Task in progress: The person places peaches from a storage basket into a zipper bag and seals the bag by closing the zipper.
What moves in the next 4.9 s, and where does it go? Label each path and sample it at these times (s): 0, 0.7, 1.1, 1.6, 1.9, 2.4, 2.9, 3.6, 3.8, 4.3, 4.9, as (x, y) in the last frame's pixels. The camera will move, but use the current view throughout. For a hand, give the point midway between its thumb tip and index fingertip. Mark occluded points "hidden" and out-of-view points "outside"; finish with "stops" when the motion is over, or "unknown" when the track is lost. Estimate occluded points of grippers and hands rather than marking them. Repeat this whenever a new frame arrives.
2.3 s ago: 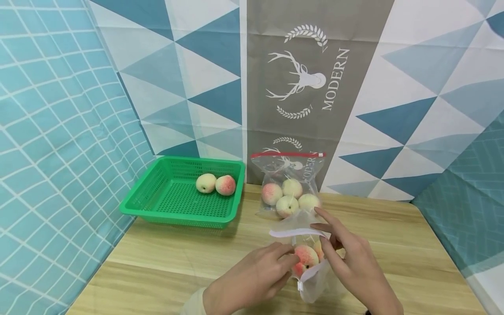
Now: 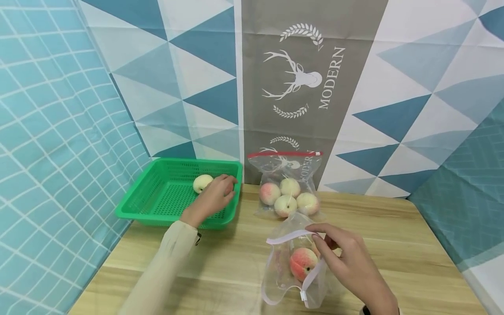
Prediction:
clear zipper bag with pale pink zipper: (298, 262) (302, 261) (300, 263) (302, 264) (302, 262) (301, 263) (302, 263) (299, 266) (297, 266) (291, 263) (281, 248)
pink and yellow peach: (304, 263) (304, 263) (304, 263) (304, 263) (304, 263) (304, 263) (304, 263) (304, 263) (304, 263) (302, 267) (292, 260)
pink and yellow peach: hidden hidden (225, 187) (225, 190) (226, 190) (222, 193) (222, 194) (222, 201) (223, 202) (221, 203) (218, 204)
left hand: (232, 188) (229, 181) (224, 189) (224, 187) (225, 189) (222, 190) (220, 194) (219, 201) (220, 204) (219, 205) (219, 208)
right hand: (306, 238) (310, 238) (309, 239) (311, 240) (311, 237) (310, 237) (311, 237) (308, 240) (304, 241) (299, 229) (278, 203)

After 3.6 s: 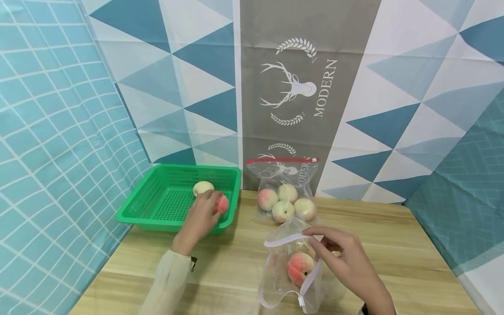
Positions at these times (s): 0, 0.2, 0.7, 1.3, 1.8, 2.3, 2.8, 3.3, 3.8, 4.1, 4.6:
clear zipper bag with pale pink zipper: (295, 265) (292, 266) (287, 263) (277, 249) (274, 252) (276, 253) (276, 250) (278, 250) (281, 251) (283, 251) (287, 249)
pink and yellow peach: (301, 269) (301, 269) (298, 269) (289, 261) (288, 262) (288, 261) (288, 259) (288, 257) (289, 258) (291, 259) (294, 260)
pink and yellow peach: (220, 204) (222, 205) (220, 205) (218, 206) (238, 219) (251, 232) (256, 237) (255, 236) (258, 240) (268, 247) (268, 248)
left hand: (218, 205) (219, 207) (218, 208) (218, 211) (237, 221) (251, 234) (256, 241) (255, 242) (257, 241) (257, 241) (249, 250)
right hand: (303, 241) (299, 241) (294, 230) (274, 206) (273, 210) (274, 209) (279, 209) (281, 211) (285, 208) (287, 206) (299, 203)

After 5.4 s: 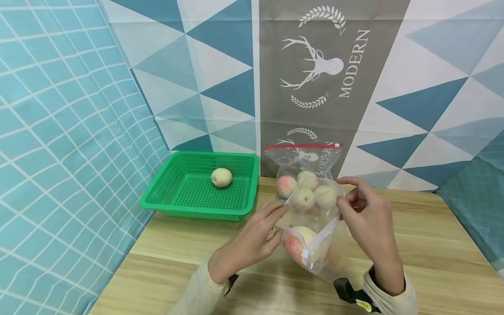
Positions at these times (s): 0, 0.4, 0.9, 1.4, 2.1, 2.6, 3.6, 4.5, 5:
clear zipper bag with pale pink zipper: (315, 232) (315, 233) (316, 236) (316, 236) (318, 240) (320, 242) stops
pink and yellow peach: hidden hidden (317, 250) (321, 250) (322, 254) (324, 255) (328, 256) stops
pale yellow peach with pink blush: (221, 178) (221, 178) (221, 178) (221, 178) (221, 178) (221, 178) (223, 177) (227, 186) (232, 188)
left hand: (283, 219) (281, 216) (282, 223) (267, 208) (240, 198) (234, 189) (225, 181) (222, 185) (230, 188)

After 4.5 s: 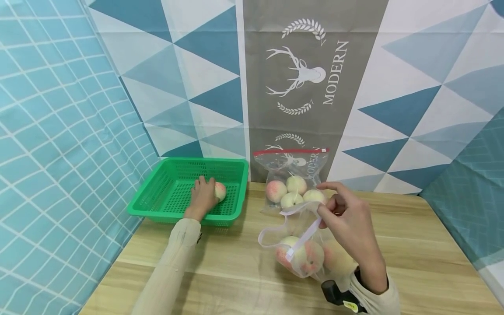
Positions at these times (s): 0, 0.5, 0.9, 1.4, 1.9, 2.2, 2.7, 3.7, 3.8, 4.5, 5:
pale yellow peach with pink blush: (217, 191) (221, 193) (227, 189) (225, 188) (225, 188) (221, 189) (220, 190) (230, 196) (229, 197) (247, 211) (262, 220)
left hand: (211, 190) (219, 193) (224, 189) (223, 188) (221, 189) (218, 191) (218, 192) (231, 200) (231, 201) (250, 215) (265, 225)
right hand: (318, 198) (317, 198) (316, 198) (315, 199) (315, 199) (315, 199) (315, 199) (312, 200) (312, 200) (308, 199) (307, 201)

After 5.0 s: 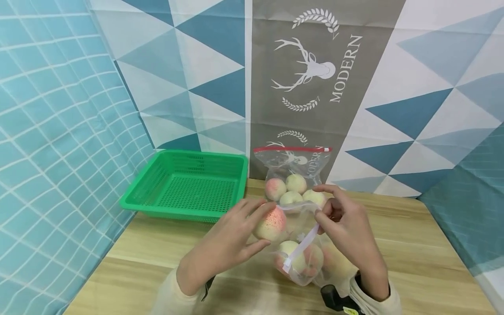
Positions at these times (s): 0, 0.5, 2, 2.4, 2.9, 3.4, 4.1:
clear zipper bag with pale pink zipper: (306, 248) (313, 247) (318, 245) (316, 246) (316, 246) (327, 245) (326, 258)
pink and yellow peach: (289, 257) hidden (298, 252) (306, 262) (313, 270) (326, 261) (308, 279)
pale yellow peach with pink blush: (270, 223) (290, 233) (324, 230) (322, 233) (305, 242) (303, 244) (328, 250)
left hand: (270, 227) (290, 239) (267, 238) (281, 248) (288, 244) (295, 252) (285, 209)
right hand: (314, 202) (314, 203) (334, 197) (335, 199) (320, 282) (351, 256) (365, 254)

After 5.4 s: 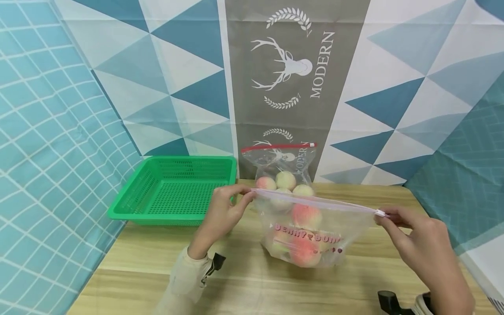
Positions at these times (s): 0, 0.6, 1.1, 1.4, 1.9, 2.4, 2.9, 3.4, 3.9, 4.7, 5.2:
clear zipper bag with pale pink zipper: (310, 229) (307, 231) (310, 233) (309, 236) (321, 245) (322, 253) (319, 252) (317, 250) stops
pink and yellow peach: (305, 251) (299, 253) (301, 256) (301, 263) (308, 271) (308, 273) (306, 274) (307, 271) (308, 268) (307, 265) (306, 264)
pale yellow peach with pink blush: (306, 216) (303, 221) (301, 222) (298, 226) hidden hidden hidden hidden hidden (304, 224) (304, 226)
left hand: (253, 197) (256, 202) (260, 196) (278, 213) (320, 234) (323, 238) (319, 238) (314, 236) (312, 233) (309, 230) (308, 225)
right hand: (377, 220) (369, 219) (362, 223) (348, 228) (334, 239) (325, 243) (326, 241) (334, 237) (339, 233) (346, 229) (350, 228)

